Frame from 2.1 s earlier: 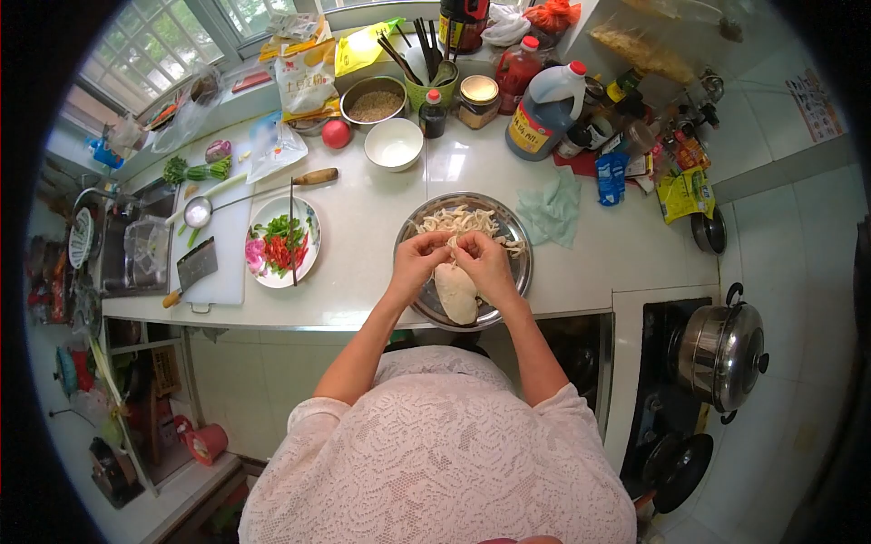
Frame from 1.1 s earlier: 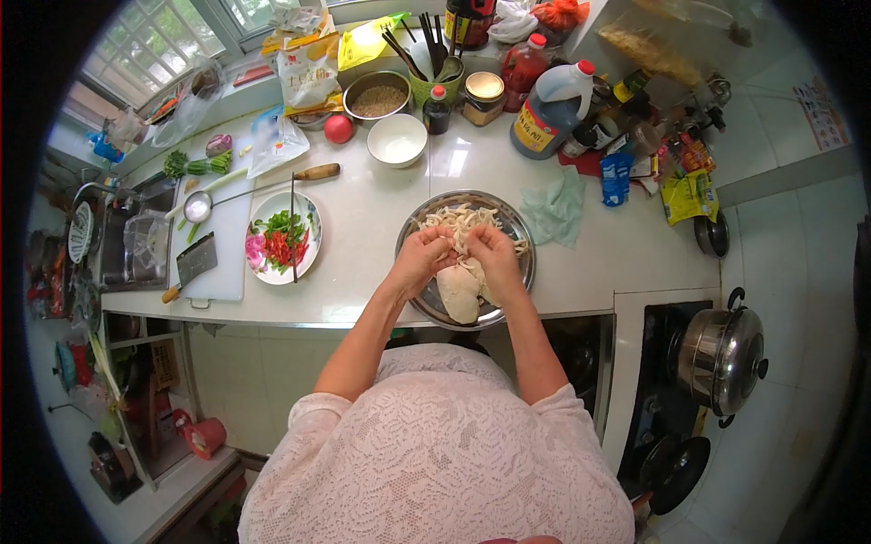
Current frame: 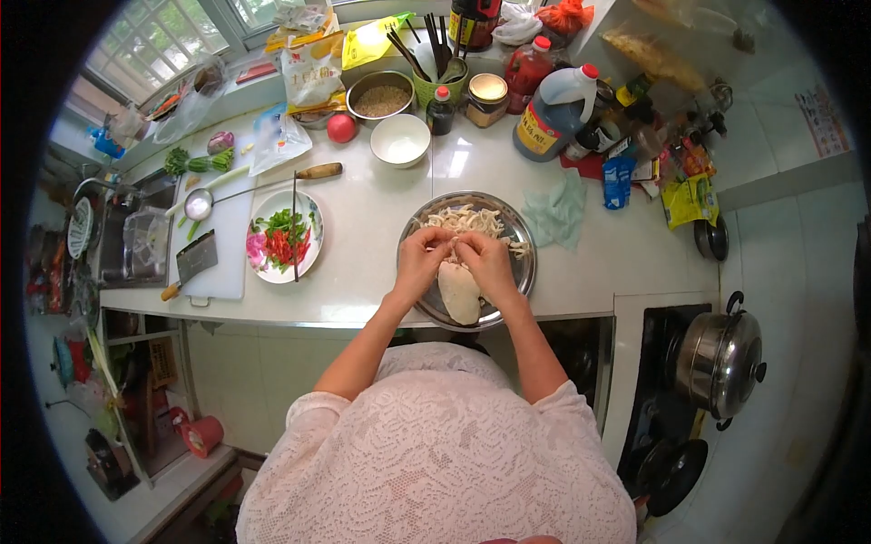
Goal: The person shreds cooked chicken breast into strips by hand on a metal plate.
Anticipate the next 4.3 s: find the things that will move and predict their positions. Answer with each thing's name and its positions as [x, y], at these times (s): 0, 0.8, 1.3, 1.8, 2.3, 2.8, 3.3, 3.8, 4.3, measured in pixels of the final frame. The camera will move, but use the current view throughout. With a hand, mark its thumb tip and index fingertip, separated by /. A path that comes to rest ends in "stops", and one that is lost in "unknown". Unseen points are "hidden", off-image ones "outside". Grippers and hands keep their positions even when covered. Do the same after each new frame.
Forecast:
pale cooked chicken breast: [460, 294] [460, 294] [465, 290] [463, 284] [429, 278] [445, 287] stops
left hand: [452, 243]/[452, 239] [432, 245]/[431, 229] [476, 309]/[456, 263] [466, 304]/[455, 255] [427, 279]/[430, 257] [443, 268]/[428, 232] [445, 245]/[442, 217] [418, 227]/[430, 215] [423, 246]/[427, 230]
right hand: [458, 246]/[459, 246] [491, 248]/[493, 243] [485, 295]/[506, 262] [484, 284]/[504, 254] [511, 279]/[519, 264] [506, 263]/[516, 251] [471, 242]/[472, 216] [475, 220]/[467, 203] [460, 248]/[449, 230]

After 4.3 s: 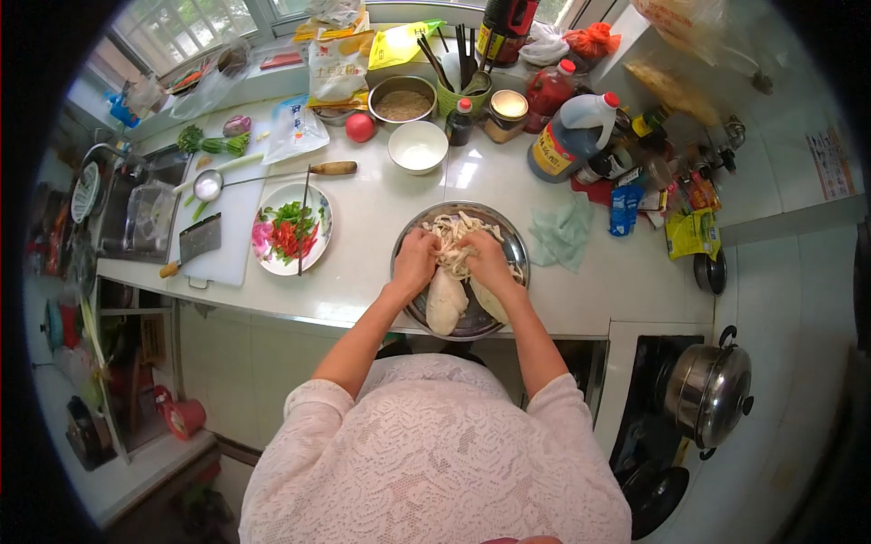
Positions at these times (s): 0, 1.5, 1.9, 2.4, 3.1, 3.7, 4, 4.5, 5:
pale cooked chicken breast: [445, 302] [445, 302] [445, 302] [445, 302] [445, 302] [445, 302] [445, 302] [449, 292] [432, 286]
left hand: [430, 254]/[436, 238] [462, 253]/[462, 246] [458, 256]/[457, 251] [435, 249]/[441, 254] [438, 275]/[436, 273] [416, 256]/[417, 250] [428, 272]/[423, 253] [453, 319]/[438, 274] [432, 282]/[438, 274]
right hand: [467, 260]/[458, 241] [470, 248]/[471, 246] [474, 255]/[475, 252] [484, 250]/[485, 248] [441, 270]/[443, 269] [485, 248]/[484, 246] [483, 260]/[481, 247] [471, 308]/[467, 286] [442, 298]/[438, 274]

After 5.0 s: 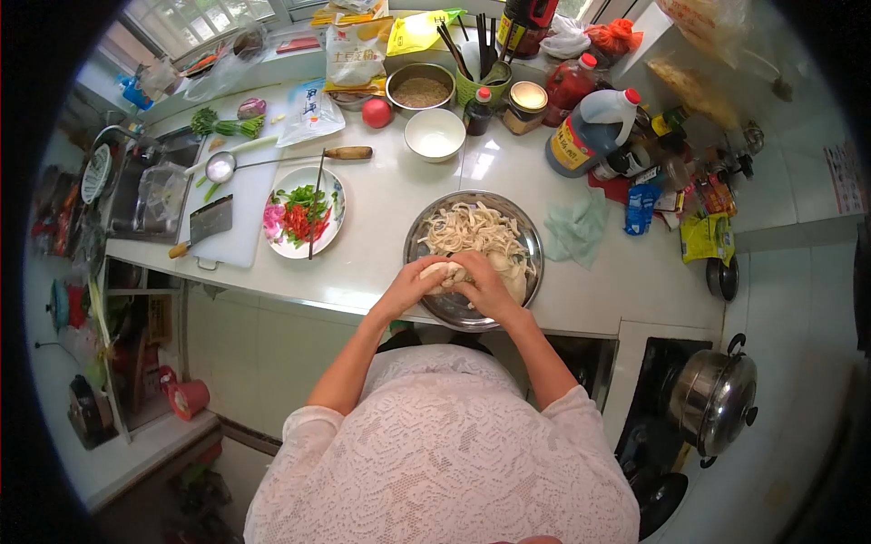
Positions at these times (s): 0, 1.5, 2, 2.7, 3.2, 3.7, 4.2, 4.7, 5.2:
pale cooked chicken breast: [444, 275] [474, 286] [445, 271] [449, 284] [443, 277] [442, 275] [440, 277] stops
torn chunk of chicken: hidden hidden [508, 260] [526, 247] stops
small piece of chicken: hidden hidden hidden hidden hidden hidden [470, 258] [472, 262] [440, 247]
left hand: [444, 271]/[451, 263] [471, 311]/[477, 262] [456, 281]/[443, 250] [452, 299]/[447, 263] [443, 287]/[436, 253] [448, 285]/[435, 257] [469, 268]/[465, 252] [473, 266]/[469, 258] [445, 247]/[440, 236]
right hand: [454, 287]/[451, 263] [481, 282]/[472, 270] [514, 261]/[510, 249] [516, 274]/[523, 257] [528, 275]/[538, 260] [459, 288]/[460, 277] [482, 262]/[479, 246] [481, 266]/[485, 259] [508, 248]/[510, 243]

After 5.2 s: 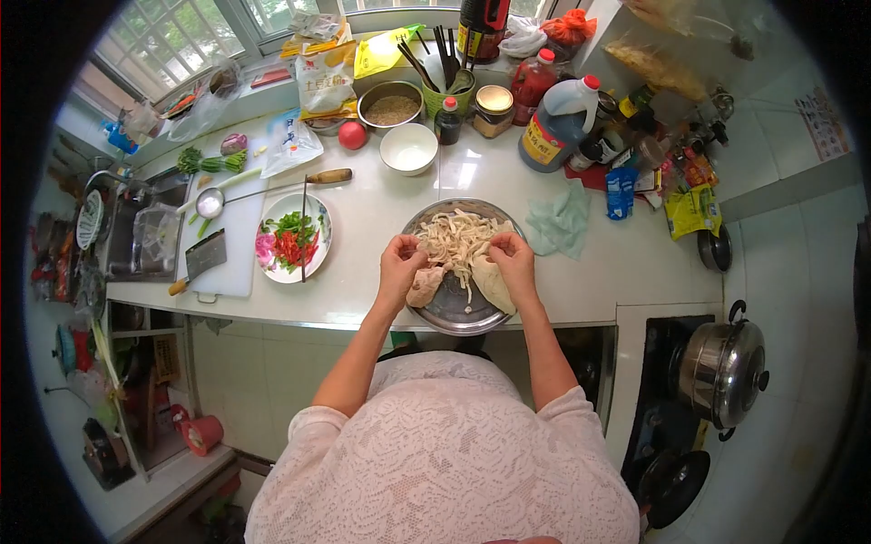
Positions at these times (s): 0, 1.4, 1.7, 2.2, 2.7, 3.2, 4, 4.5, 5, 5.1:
small piece of chicken: [423, 254] [448, 231] [440, 251] [450, 252] [453, 251] [460, 261] [462, 267] [459, 263] hidden hidden
left hand: [428, 254]/[422, 244] [443, 236]/[445, 231] [431, 255]/[432, 238] [447, 257]/[446, 248] [445, 253]/[446, 246] [422, 248]/[416, 231] [461, 269]/[461, 263] [453, 267]/[454, 261] [424, 268]/[416, 249] [425, 283]/[412, 260]
right hand: [490, 247]/[491, 242] [478, 236]/[481, 231] [452, 261]/[452, 250] [457, 258]/[457, 249] [474, 244]/[475, 238] [465, 265]/[468, 254] [466, 278]/[467, 269] [473, 265]/[474, 263] [493, 253]/[491, 247] [493, 260]/[495, 252]

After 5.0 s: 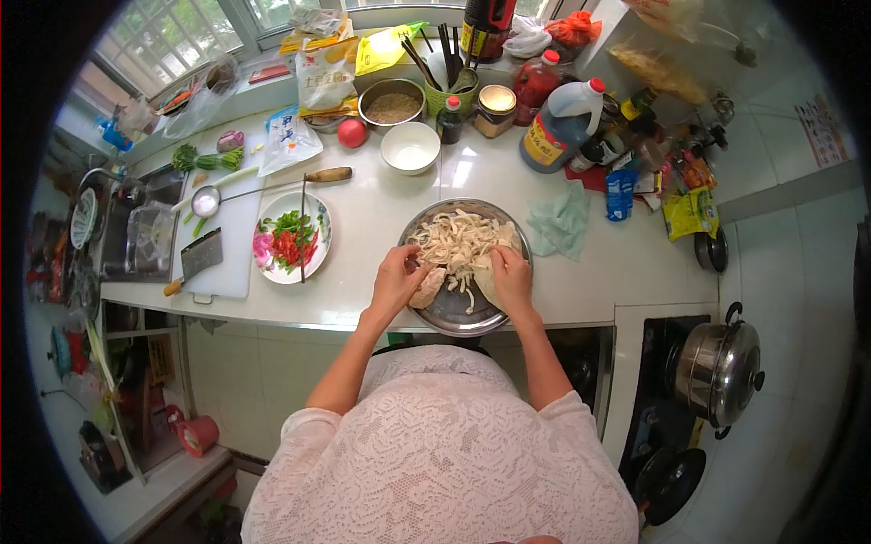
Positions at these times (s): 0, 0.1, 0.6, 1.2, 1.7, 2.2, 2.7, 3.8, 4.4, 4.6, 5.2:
pale cooked chicken breast: [429, 287] [426, 285] [427, 276] [407, 142] [400, 151] stops
yellowish cooked chicken breast: [489, 283] [488, 282] [487, 272] [497, 268] [491, 267] [481, 289] [478, 293] [414, 146] stops
left hand: [427, 270]/[418, 251] [428, 285]/[414, 262] [428, 281]/[419, 264] [405, 156]/[386, 134] [458, 252]/[460, 236] [474, 307]/[466, 287] [476, 304]/[468, 291] [392, 238]/[393, 227] [456, 270]/[460, 257] [454, 279]/[455, 265] [455, 283]/[455, 266]
right hand: [495, 254]/[494, 248] [496, 262]/[497, 254] [491, 285]/[506, 260] [502, 287]/[521, 264] [489, 292]/[508, 261] [485, 301]/[498, 291] [476, 299]/[492, 290] [474, 188]/[472, 184] [469, 280]/[472, 273] [471, 281]/[474, 272] [463, 279]/[462, 272]

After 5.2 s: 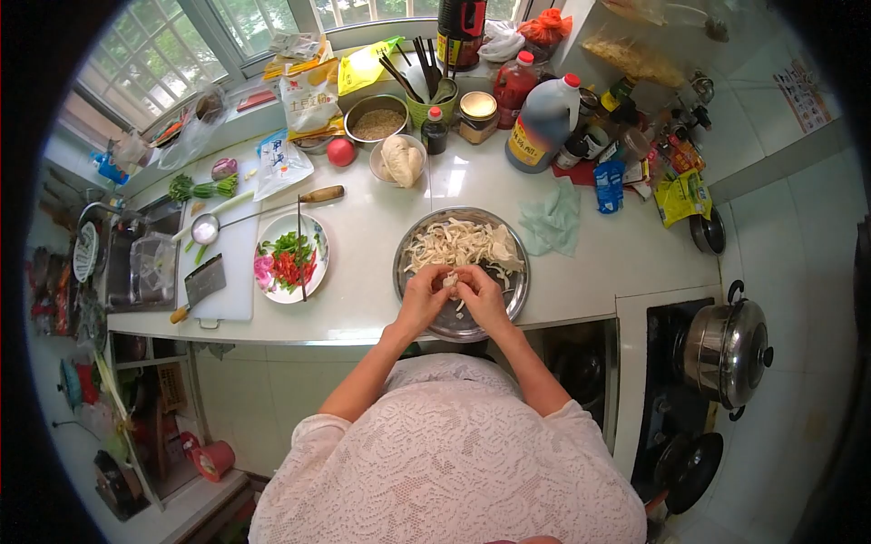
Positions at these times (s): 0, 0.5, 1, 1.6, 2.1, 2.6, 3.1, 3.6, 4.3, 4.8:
small piece of chicken: [450, 280] [451, 282] [457, 289] [438, 279] [457, 283] [447, 272] [451, 277] [443, 267] [435, 266] [460, 278]
left hand: [451, 289]/[450, 272] [449, 283]/[449, 280] [455, 287]/[454, 284] [431, 266]/[436, 266] [451, 274]/[455, 275] [438, 260]/[440, 264] [451, 276]/[450, 270] [434, 270]/[434, 261] [431, 270]/[433, 262] [450, 275]/[448, 276]
right hand: [459, 284]/[458, 277] [472, 274]/[471, 275] [461, 284]/[463, 281] [499, 260]/[497, 262] [459, 274]/[460, 275] [473, 265]/[474, 265] [456, 272]/[457, 268] [486, 264]/[486, 266] [485, 267]/[485, 268] [478, 269]/[477, 274]

